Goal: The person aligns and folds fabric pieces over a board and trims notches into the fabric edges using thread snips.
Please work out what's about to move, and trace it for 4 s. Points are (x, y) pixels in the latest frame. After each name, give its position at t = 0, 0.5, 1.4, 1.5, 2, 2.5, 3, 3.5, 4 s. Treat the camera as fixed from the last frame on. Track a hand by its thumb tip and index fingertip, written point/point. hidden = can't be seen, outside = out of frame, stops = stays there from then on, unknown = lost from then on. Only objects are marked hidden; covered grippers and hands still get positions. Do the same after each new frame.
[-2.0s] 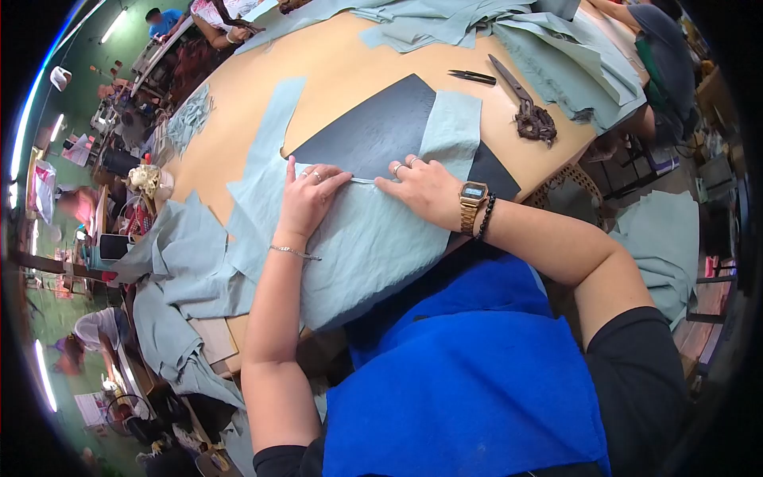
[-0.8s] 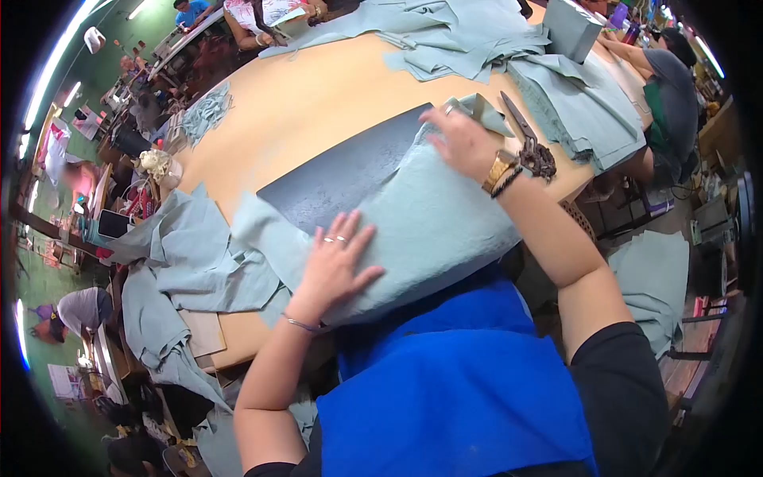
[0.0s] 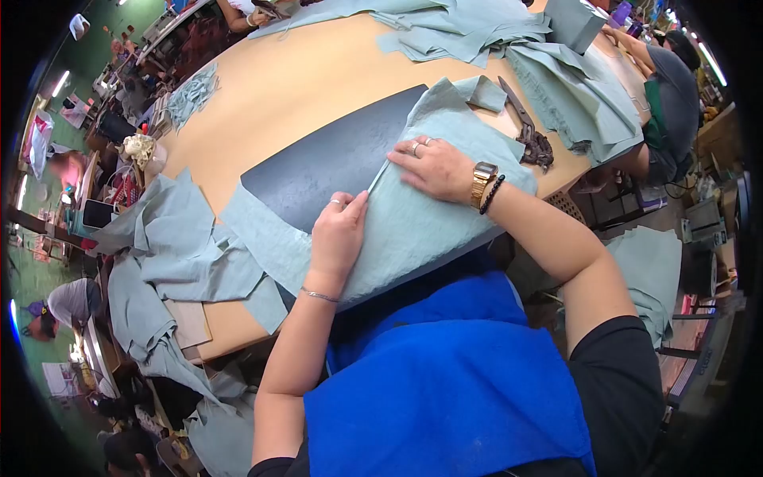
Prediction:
pale green fabric panel with curved cutout: (411, 229) (406, 239) (387, 255) (378, 250) (364, 256) (354, 261) (349, 261) (349, 255) (286, 318)
left hand: (364, 205)/(366, 194) (364, 206)/(365, 198) (342, 239)/(343, 229) (341, 242)/(343, 231) (315, 248)/(317, 245) (295, 255)/(303, 250) (291, 254)/(298, 249) (322, 289)/(270, 272) (169, 381)/(180, 367)
right hand: (401, 182)/(390, 158) (386, 211)/(378, 172) (371, 248)/(357, 211) (371, 255)/(355, 215) (364, 276)/(344, 229) (363, 287)/(329, 237) (354, 298)/(317, 239) (362, 270)/(349, 216) (394, 220)/(376, 193)

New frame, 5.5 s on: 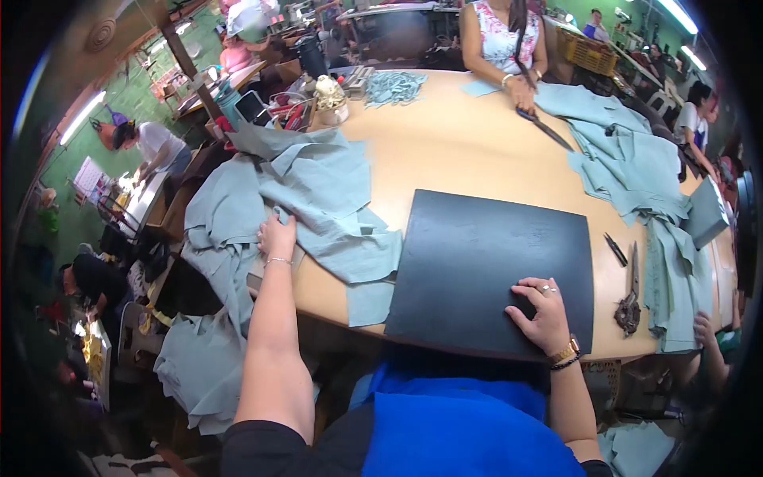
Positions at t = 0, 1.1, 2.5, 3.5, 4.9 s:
pale green fabric panel with curved cutout: (328, 221) (492, 290) (530, 216) (498, 217) (511, 229)
black thread snips: (615, 249) (615, 249) (619, 248) (525, 238) (404, 286)
left hand: (288, 216)/(276, 216) (405, 323)/(409, 305) (502, 230)/(497, 196) (424, 275)/(407, 239) (389, 301)/(407, 286)
right hand: (511, 310)/(518, 291) (571, 302)/(576, 296) (617, 253)/(622, 238) (510, 247)/(526, 236) (403, 297)/(406, 288)

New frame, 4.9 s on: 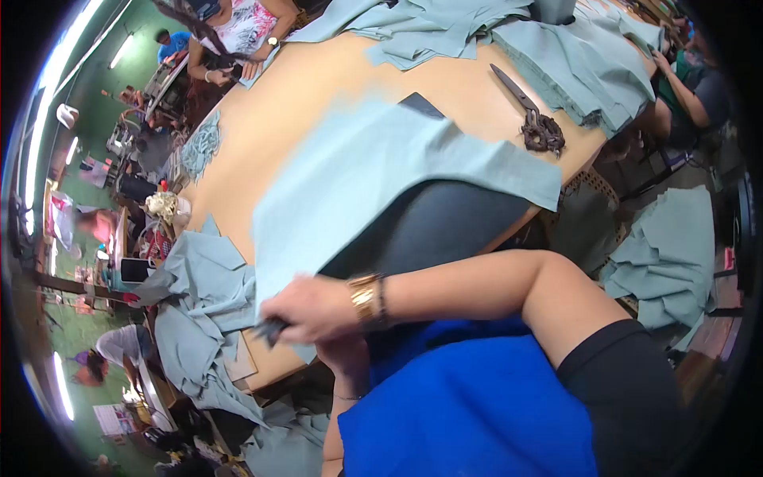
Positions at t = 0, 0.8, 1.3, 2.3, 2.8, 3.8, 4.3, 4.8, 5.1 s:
pale green fabric panel with curved cutout: (352, 173) (365, 165) (356, 170) (325, 148) (317, 166) stops
black thread snips: (272, 328) (512, 134) (463, 145) (347, 179) (344, 233) stops
left hand: (309, 325)/(315, 298) (375, 231)/(339, 192) (295, 215)/(287, 197) (319, 262)/(326, 252) (315, 277)/(307, 258) (315, 284)/(305, 265) stops
right hand: (278, 337)/(279, 324) (500, 127)/(490, 131) (510, 81)/(502, 81) (343, 188)/(339, 185) (337, 219)/(333, 243) (337, 221)/(337, 242) stops

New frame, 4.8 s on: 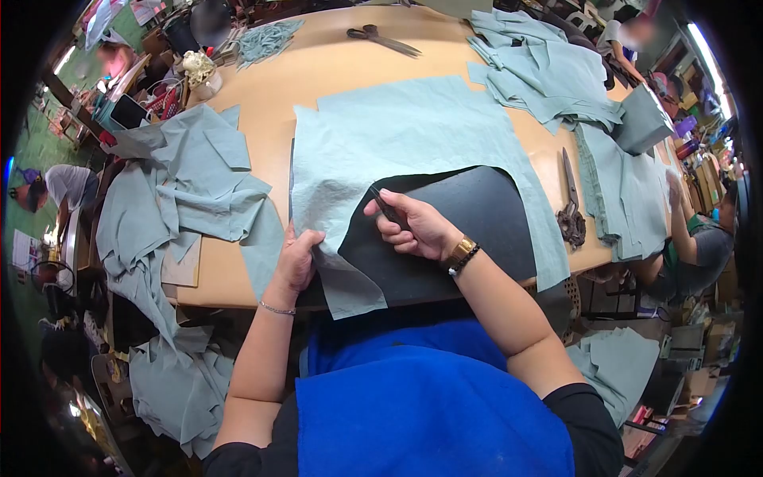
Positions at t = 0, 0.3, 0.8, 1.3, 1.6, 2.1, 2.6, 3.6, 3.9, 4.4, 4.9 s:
pale green fabric panel with curved cutout: (393, 131) (396, 131) (400, 132) (400, 151) (391, 142) (402, 139) (397, 141) (393, 139) (393, 148) (359, 191) (376, 245)
black thread snips: (385, 206) (389, 205) (406, 208) (371, 198) (465, 208) (447, 200) (441, 200) (437, 202) (493, 189) (552, 176) (552, 176)
left hand: (316, 231)/(313, 208) (315, 232)/(314, 209) (320, 249)/(315, 220) (304, 201)/(308, 183) (415, 197)/(414, 188) (408, 185)/(407, 182) (408, 184)/(406, 181) (408, 183)/(406, 180) (395, 184)/(397, 174) (371, 127)/(324, 108) (363, 269)/(339, 211)
right hand: (383, 192)/(371, 213) (389, 190)/(375, 210) (401, 191)/(389, 211) (358, 206)/(368, 188) (474, 184)/(452, 191) (450, 183)/(431, 190) (445, 182)/(427, 189) (439, 183)/(423, 194) (495, 176)/(475, 183) (434, 232)/(455, 192) (524, 207)/(520, 195)

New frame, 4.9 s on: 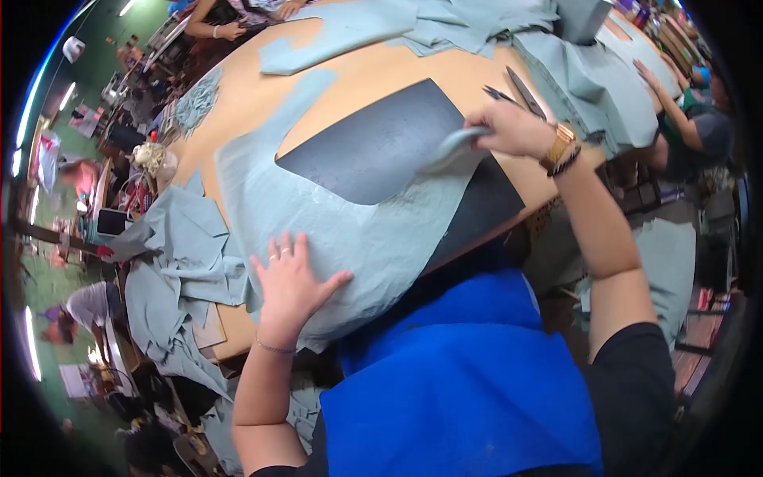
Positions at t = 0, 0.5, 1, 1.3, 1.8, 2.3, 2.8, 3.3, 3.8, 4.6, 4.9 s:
pale green fabric panel with curved cutout: (346, 244) (374, 236) (377, 239) (375, 241) (365, 242) (357, 246) (348, 239) (402, 226) (404, 232) (387, 255) (374, 259)
left hand: (346, 270)/(306, 227) (412, 201)/(390, 182) (369, 190)/(377, 184) (365, 192)/(380, 185) (340, 188)/(351, 182) (339, 185)/(349, 179) (296, 198)/(294, 187) (414, 268)/(381, 225) (360, 204)/(363, 197) (360, 215)/(360, 206) (340, 245)/(341, 235)
right hand: (479, 145)/(470, 134) (416, 169)/(400, 158) (421, 177)/(412, 176) (423, 186)/(405, 176) (407, 196)/(389, 181) (393, 191)/(364, 178) (431, 208)/(431, 198) (406, 155)/(394, 142) (405, 177)/(388, 166) (379, 231)/(374, 192) (381, 244)/(366, 200)

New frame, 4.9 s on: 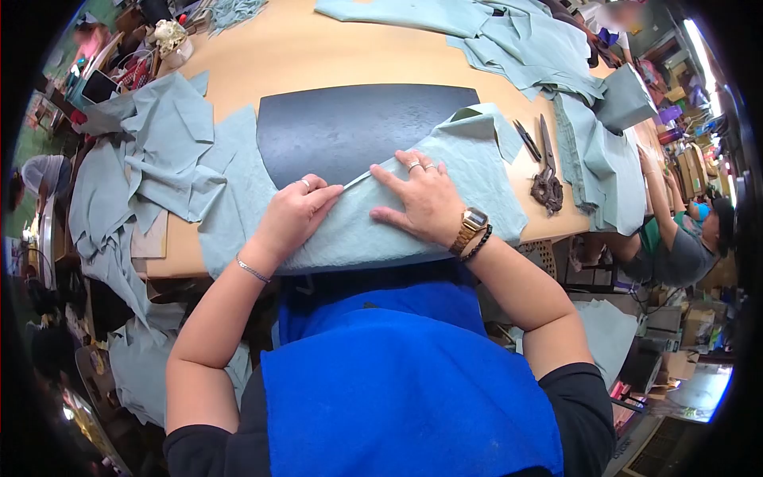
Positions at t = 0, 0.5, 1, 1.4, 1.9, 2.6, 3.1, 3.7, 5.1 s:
pale green fabric panel with curved cutout: (364, 227) (351, 227) (340, 230) (321, 232) (314, 238) (307, 238) (309, 234) (190, 309) hidden
left hand: (334, 199)/(340, 190) (330, 201)/(336, 191) (312, 211)/(320, 200) (292, 213)/(300, 206) (270, 211)/(278, 209) (263, 207)/(268, 206) (270, 251)/(249, 245) (78, 354)/(78, 339) (203, 133)/(190, 131)
right hand: (375, 215)/(378, 167) (365, 209)/(378, 164) (340, 249)/(341, 187) (325, 259)/(330, 196) (315, 265)/(311, 202) (299, 267)/(285, 205) (326, 251)/(327, 192) (367, 183)/(361, 160) (370, 187)/(368, 175)

